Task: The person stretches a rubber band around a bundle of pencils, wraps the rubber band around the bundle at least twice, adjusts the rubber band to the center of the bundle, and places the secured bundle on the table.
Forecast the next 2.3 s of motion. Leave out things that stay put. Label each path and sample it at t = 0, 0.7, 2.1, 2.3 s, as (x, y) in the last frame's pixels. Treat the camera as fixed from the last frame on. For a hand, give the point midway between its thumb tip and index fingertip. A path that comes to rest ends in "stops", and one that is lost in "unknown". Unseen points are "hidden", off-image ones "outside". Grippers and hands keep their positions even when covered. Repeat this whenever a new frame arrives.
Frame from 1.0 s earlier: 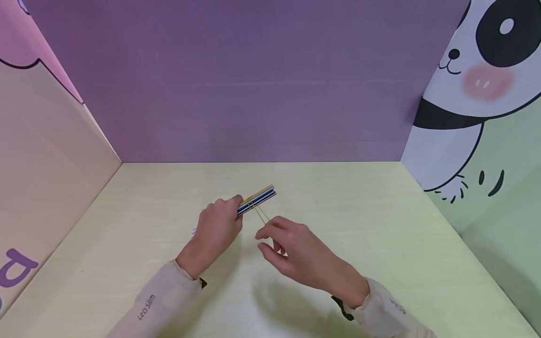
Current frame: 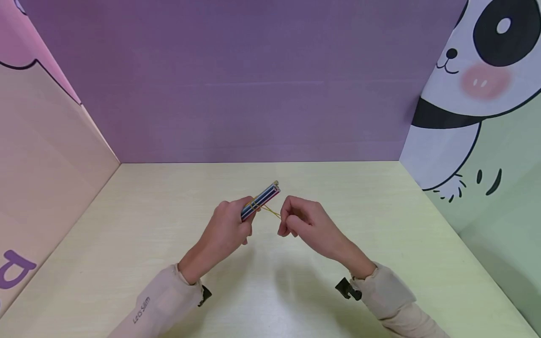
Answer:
bundle of colored pencils: (244, 213) (240, 211) (253, 233) (253, 236)
yellow rubber band: (269, 209) (267, 209) (279, 229) (279, 229)
left hand: (250, 214) (249, 211) (250, 231) (246, 235)
right hand: (279, 222) (274, 236) (274, 230) (276, 232)

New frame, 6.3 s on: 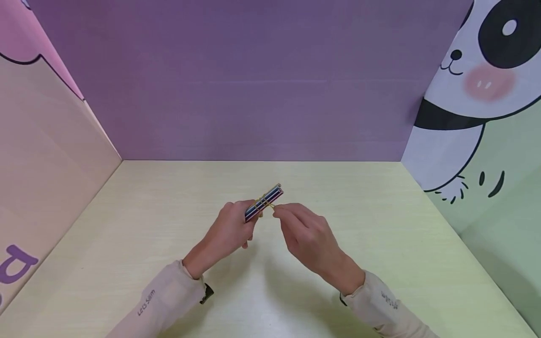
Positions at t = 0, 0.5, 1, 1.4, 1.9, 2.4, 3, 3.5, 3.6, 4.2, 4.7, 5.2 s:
bundle of colored pencils: (248, 216) (252, 222) (259, 229) (262, 233) (280, 209) (280, 225) (282, 223) (284, 230) (284, 229) (284, 233) (285, 235) (289, 230)
yellow rubber band: (270, 204) (274, 210) (278, 222) (276, 228) (293, 206) (289, 226) (292, 223) (292, 231) (291, 230) (290, 232) (290, 234) (293, 229)
left hand: (254, 220) (251, 227) (258, 232) (258, 235) (261, 216) (254, 204) (251, 202) (258, 208) (257, 208) (259, 211) (263, 214) (268, 228)
right hand: (273, 215) (277, 204) (274, 219) (269, 225) (287, 203) (275, 225) (288, 227) (286, 234) (288, 233) (279, 237) (276, 242) (290, 238)

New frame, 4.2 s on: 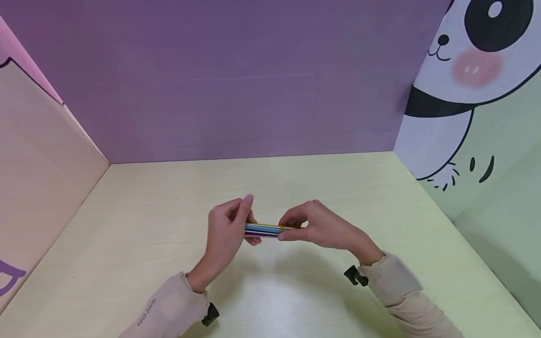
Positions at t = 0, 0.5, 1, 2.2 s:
left hand: (249, 211) (253, 213) (259, 228) (255, 229)
right hand: (271, 236) (268, 241) (282, 236) (291, 227)

